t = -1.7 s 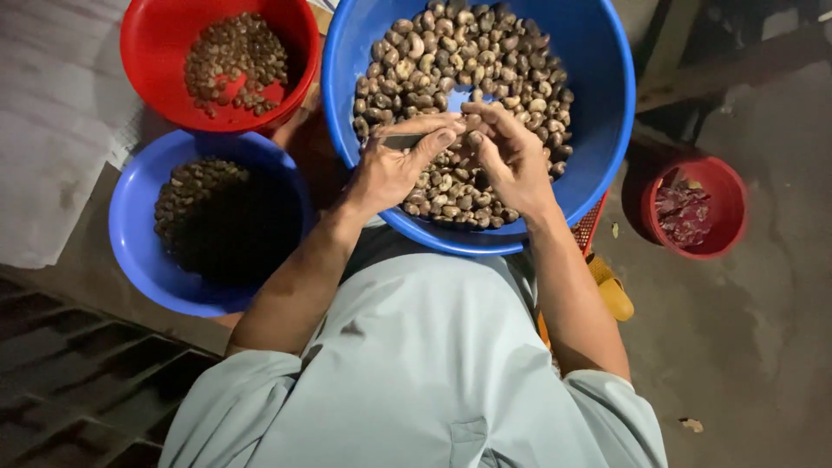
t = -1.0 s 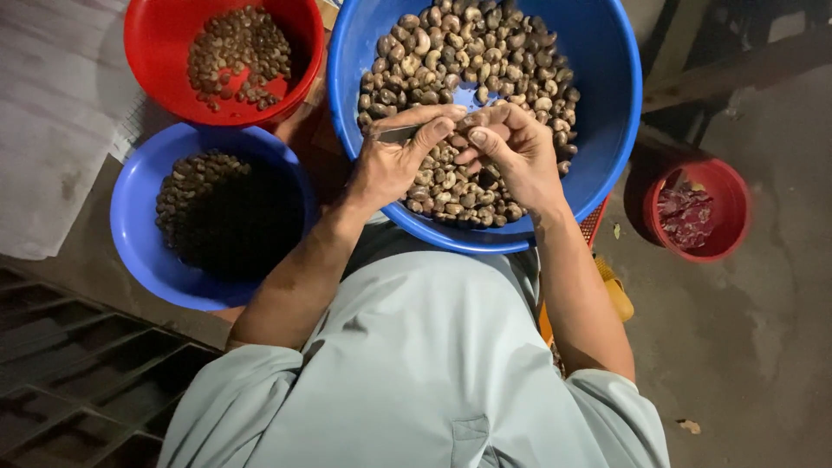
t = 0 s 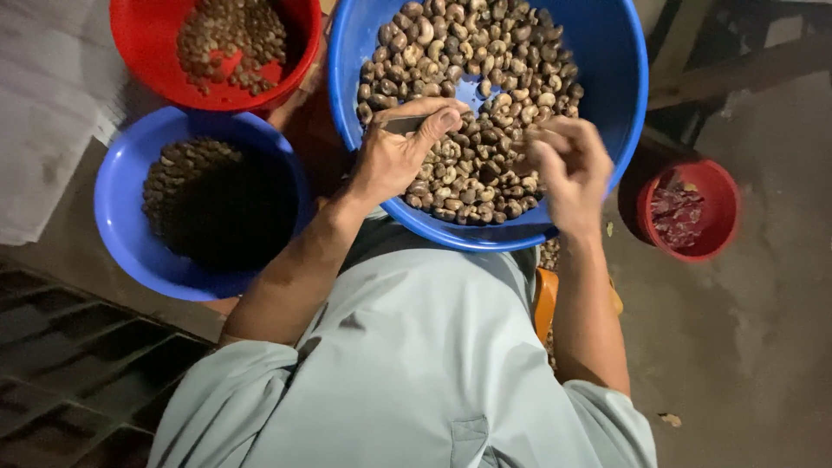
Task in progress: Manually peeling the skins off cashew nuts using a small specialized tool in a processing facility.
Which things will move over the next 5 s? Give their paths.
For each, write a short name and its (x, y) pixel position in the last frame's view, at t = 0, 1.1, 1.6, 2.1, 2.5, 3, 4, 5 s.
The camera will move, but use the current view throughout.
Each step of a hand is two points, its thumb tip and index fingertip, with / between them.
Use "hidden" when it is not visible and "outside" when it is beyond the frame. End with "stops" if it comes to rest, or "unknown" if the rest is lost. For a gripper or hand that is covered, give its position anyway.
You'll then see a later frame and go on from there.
small dark peeling knife: (404, 125) (407, 120) (370, 88) (401, 67) (393, 74) (377, 69) (379, 89) (378, 92)
left hand: (451, 112)/(467, 108) (455, 123)/(465, 113) (417, 76)/(422, 59) (436, 62)/(444, 48) (427, 72)/(437, 57) (419, 64)/(429, 44) (425, 78)/(439, 65) (429, 83)/(441, 76)
right hand: (533, 143)/(540, 130) (548, 305)/(554, 311) (557, 319)/(563, 321) (671, 169)/(679, 155) (444, 117)/(443, 101) (443, 112)/(456, 89) (444, 93)/(446, 60) (444, 96)/(454, 70)

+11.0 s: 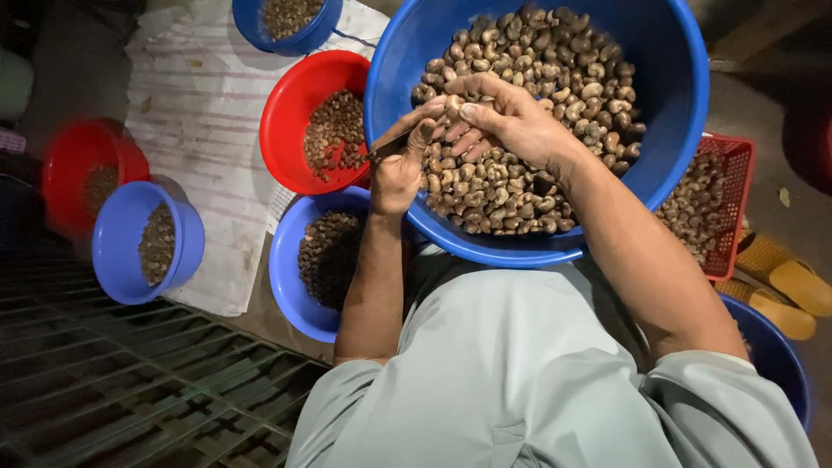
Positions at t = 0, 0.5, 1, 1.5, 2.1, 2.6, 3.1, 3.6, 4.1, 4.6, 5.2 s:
cashew nut: (454, 107) (456, 109) (456, 112) (454, 115) (451, 120) stops
left hand: (431, 130)/(439, 109) (434, 132)/(441, 109) (435, 134)/(445, 112) (435, 132)/(444, 112) (435, 132)/(444, 116) (438, 134)/(449, 119) (440, 132)/(449, 121) (441, 134)/(449, 122) (439, 134)/(447, 123) (435, 130)/(443, 117) (433, 133)/(442, 118)
right hand: (465, 108)/(449, 91) (463, 114)/(448, 98) (463, 117)/(446, 105) (460, 121)/(444, 105) (459, 125)/(445, 105) (459, 127)/(445, 107) (459, 130)/(447, 109) (458, 134)/(447, 110) stops

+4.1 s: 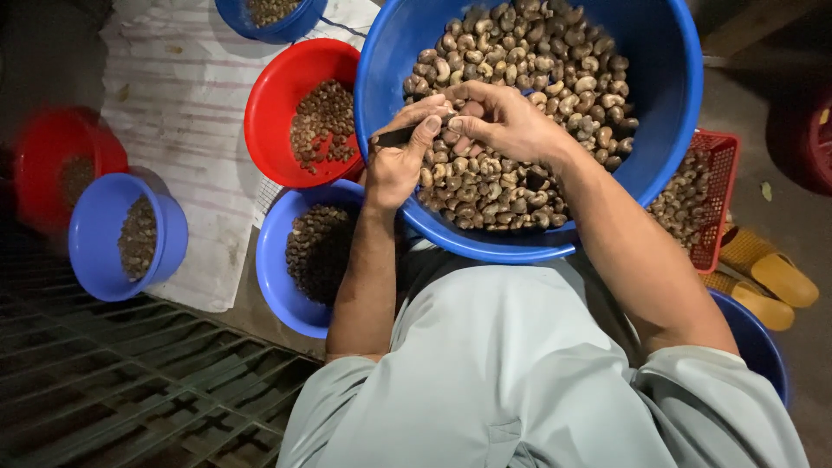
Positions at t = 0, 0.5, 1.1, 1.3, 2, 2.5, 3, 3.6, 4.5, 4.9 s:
cashew nut: (450, 117) (447, 114) (446, 115) (451, 109) (449, 110) (448, 113) (449, 114) (449, 111) (451, 116) (499, 117)
right hand: (456, 125)/(444, 98) (457, 125)/(444, 97) (453, 129)/(441, 100) (457, 125)/(444, 100) (459, 126)/(448, 98) (456, 130)/(446, 100) (458, 128)/(447, 100) (458, 125)/(447, 97) (455, 127)/(459, 113) (503, 132)/(503, 108)

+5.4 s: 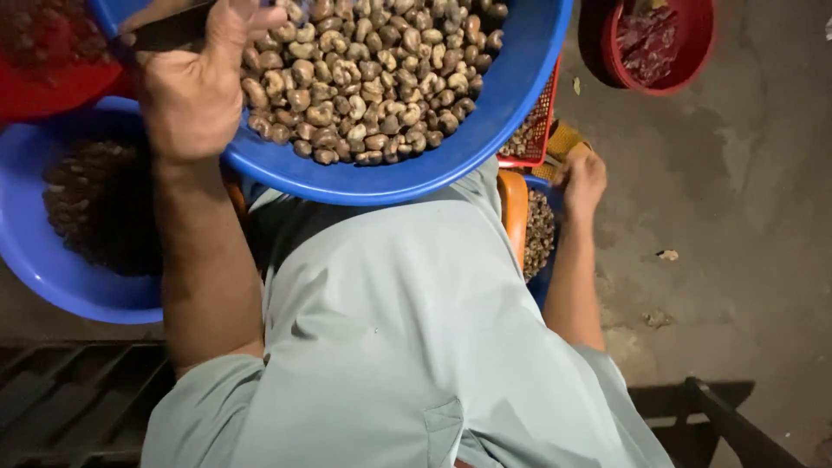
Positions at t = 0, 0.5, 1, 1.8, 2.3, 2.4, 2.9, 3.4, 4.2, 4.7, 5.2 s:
small dark peeling knife: (169, 29) (192, 32) (165, 42) (166, 15) (172, 38) (162, 37) (163, 36) (170, 35) (168, 44) (179, 45) (180, 37)
left hand: outside (261, 10)/outside (214, 15)/outside outside outside outside outside (245, 8)/outside (233, 1)/outside (243, 4)/outside (245, 3)/outside
right hand: (576, 153)/(574, 154) (579, 165)/(586, 161) (340, 34)/(318, 4) (316, 19)/(308, 0) outside outside (284, 7)/outside (281, 18)/outside (288, 14)/outside (285, 23)/outside (289, 18)/outside

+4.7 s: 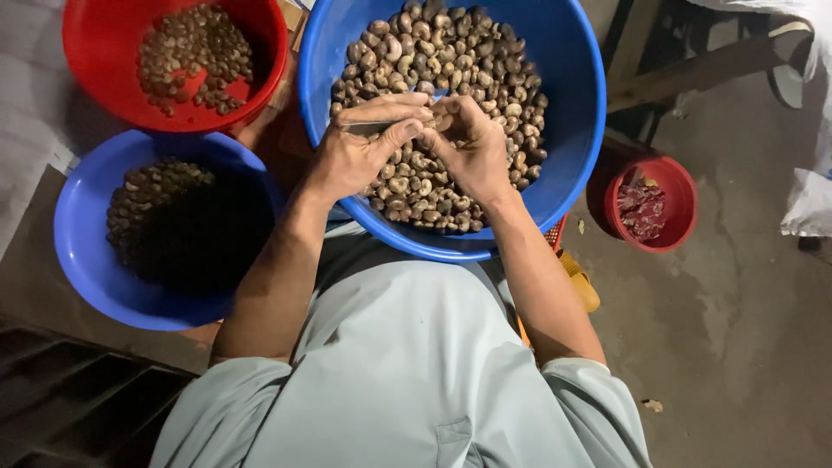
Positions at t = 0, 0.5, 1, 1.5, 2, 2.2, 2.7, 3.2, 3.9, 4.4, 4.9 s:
small dark peeling knife: (368, 127) (369, 124) (368, 117) (369, 115) (375, 133) (374, 142) (377, 131) (379, 132) (377, 122) (405, 154) (418, 159)
cashew nut: (432, 118) (432, 118) (428, 117) (432, 115) (500, 143) (595, 219) hidden hidden hidden hidden hidden
left hand: (419, 118)/(430, 112) (418, 117)/(430, 111) (411, 110)/(422, 104) (416, 105)/(427, 99) (425, 136)/(432, 125) (426, 139)/(434, 127) (423, 134)/(430, 124) (423, 134)/(431, 122) (419, 122)/(423, 108) (452, 151)/(458, 136) (461, 165)/(473, 147)
right hand: (417, 131)/(434, 111) (419, 129)/(436, 111) (417, 128)/(436, 118) (433, 117)/(427, 126) (509, 157)/(502, 148) (594, 225)/(587, 217) (541, 321)/(536, 333) (589, 194)/(587, 185) (473, 164)/(471, 149) (487, 153)/(487, 135) (478, 166)/(477, 147)

